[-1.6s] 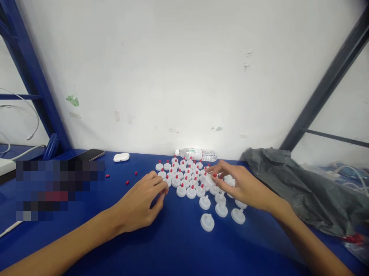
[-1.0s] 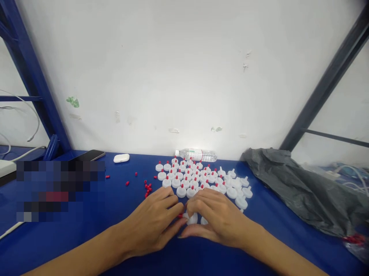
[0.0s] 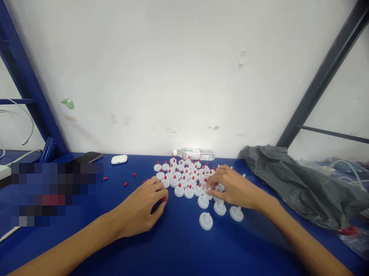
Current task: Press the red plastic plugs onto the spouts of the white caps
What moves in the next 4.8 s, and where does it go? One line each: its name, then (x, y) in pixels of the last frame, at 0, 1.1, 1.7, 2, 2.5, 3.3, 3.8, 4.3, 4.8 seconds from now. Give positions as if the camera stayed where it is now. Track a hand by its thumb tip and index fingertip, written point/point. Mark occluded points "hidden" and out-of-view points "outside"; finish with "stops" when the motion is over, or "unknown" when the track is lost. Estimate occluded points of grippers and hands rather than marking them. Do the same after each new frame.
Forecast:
white spouted cap: (210, 189) (197, 200) (186, 211) (217, 170) hidden hidden hidden hidden hidden
white spouted cap: hidden hidden hidden hidden (213, 184) (203, 183) (188, 212) (218, 173) hidden
left hand: (164, 202)/(165, 208) (170, 204)/(172, 202) (173, 211)/(171, 225) (157, 180)/(151, 193) (164, 198)/(168, 201) (171, 203)/(170, 206) (181, 214)/(178, 228) (167, 197)/(166, 205) (163, 205)/(168, 208)
right hand: (208, 192)/(210, 192) (190, 214)/(192, 195) (185, 219)/(189, 213) (213, 171)/(213, 169) (210, 181)/(213, 183) (200, 189)/(196, 182) (181, 225)/(181, 210) (215, 170)/(216, 170) (219, 176)/(220, 180)

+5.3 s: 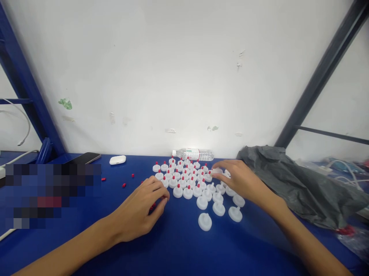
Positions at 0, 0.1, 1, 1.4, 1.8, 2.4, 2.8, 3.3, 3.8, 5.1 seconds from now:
white spouted cap: (217, 172) (211, 172) (203, 180) (220, 174) hidden hidden hidden hidden hidden hidden
white spouted cap: (197, 192) (197, 192) (197, 192) (197, 192) (197, 192) (192, 197) (179, 219) (178, 206) (176, 206) (198, 191)
red plastic plug: hidden (203, 168) (179, 200) (165, 218) hidden hidden hidden hidden hidden hidden
left hand: (165, 198)/(167, 206) (168, 201)/(170, 206) (158, 194)/(152, 213) (165, 221)/(166, 225) (155, 211)/(157, 215) (169, 207)/(172, 205) (171, 210)/(169, 224) (176, 201)/(167, 222) (175, 197)/(167, 220) (160, 211)/(165, 215)
right hand: (213, 173)/(213, 171) (209, 177)/(205, 172) (203, 188)/(198, 182) (214, 172)/(212, 175) (210, 177)/(206, 178) (193, 207)/(187, 196) (182, 229)/(178, 216) (184, 218)/(176, 216) (183, 217)/(173, 218) (199, 191)/(194, 191)

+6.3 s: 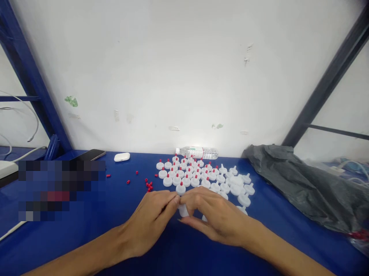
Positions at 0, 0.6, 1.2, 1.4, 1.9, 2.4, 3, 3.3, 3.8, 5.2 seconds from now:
white spouted cap: (184, 209) (192, 189) hidden hidden hidden hidden hidden hidden (193, 193) (193, 193)
white spouted cap: (180, 189) (180, 189) (178, 187) (177, 197) (176, 196) (175, 190) (177, 190) (178, 190) (183, 190) (183, 190)
left hand: (180, 198)/(172, 219) (169, 204)/(169, 209) (164, 189)/(166, 195) (171, 197)/(170, 200) (171, 188)/(168, 204) (175, 182)/(165, 202) (171, 197)/(169, 205) (164, 201)/(166, 206) (160, 192)/(169, 190) (164, 185)/(164, 193)
right hand: (185, 222)/(188, 221) (194, 196)/(186, 189) (176, 200)/(171, 188) (179, 202)/(170, 197) (177, 205)/(170, 191) (179, 200)/(171, 205) (185, 190)/(177, 188) (187, 191)/(179, 191) (192, 189)/(187, 189) (207, 179)/(208, 179)

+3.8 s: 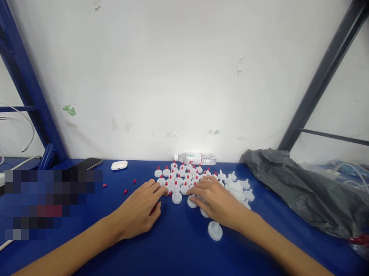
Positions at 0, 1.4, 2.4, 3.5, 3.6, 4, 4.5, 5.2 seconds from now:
white spouted cap: hidden (194, 189) (194, 189) (194, 190) (194, 188) (181, 210) (204, 178) hidden
left hand: (158, 202)/(168, 199) (162, 194)/(162, 203) (155, 185)/(145, 205) (165, 201)/(167, 206) (164, 197)/(167, 201) (175, 212)/(170, 215) (156, 188)/(148, 206) (159, 196)/(158, 201)
right hand: (191, 197)/(186, 197) (206, 187)/(207, 187) (201, 183)/(198, 179) (197, 193)/(189, 189) (197, 194)/(190, 187) (184, 217)/(174, 213) (201, 183)/(197, 178) (196, 189)/(199, 198)

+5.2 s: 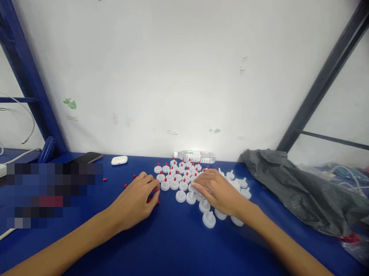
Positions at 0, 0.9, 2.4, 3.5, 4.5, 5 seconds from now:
white spouted cap: (183, 186) (169, 185) (192, 165) hidden hidden hidden
white spouted cap: (174, 185) (174, 185) (174, 185) (173, 186) (166, 202) (178, 185)
left hand: (159, 191)/(158, 196) (163, 189)/(162, 190) (142, 161)/(131, 180) (157, 184)/(156, 192) (165, 183)/(157, 202) (140, 160)/(126, 173)
right hand: (195, 185)/(198, 194) (171, 194)/(165, 189) (190, 171)/(187, 166) (178, 190)/(169, 185) (178, 193)/(172, 202) (186, 186)/(177, 193)

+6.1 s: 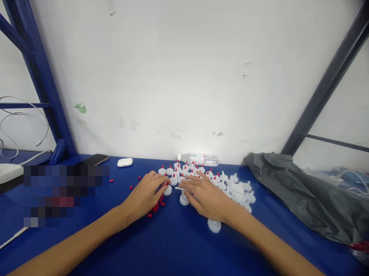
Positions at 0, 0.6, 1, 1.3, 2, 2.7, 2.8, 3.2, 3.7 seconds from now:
white spouted cap: (167, 190) (180, 191) (181, 192) (180, 188) (175, 207) (176, 227) (176, 227) (179, 221) (170, 187)
left hand: (168, 185)/(172, 185) (174, 187)/(173, 189) (174, 188)/(168, 203) (175, 179)/(164, 197) (161, 189)/(164, 190) (176, 221)/(174, 214) (176, 222)/(175, 217) (179, 218)/(180, 221) (169, 186)/(173, 187)
right hand: (186, 192)/(178, 189) (176, 204)/(173, 184) (177, 199)/(175, 187) (178, 192)/(176, 183) (173, 217)/(170, 201) (179, 199)/(175, 194) (180, 200)/(173, 190) (182, 198)/(173, 192) (187, 184)/(186, 181)

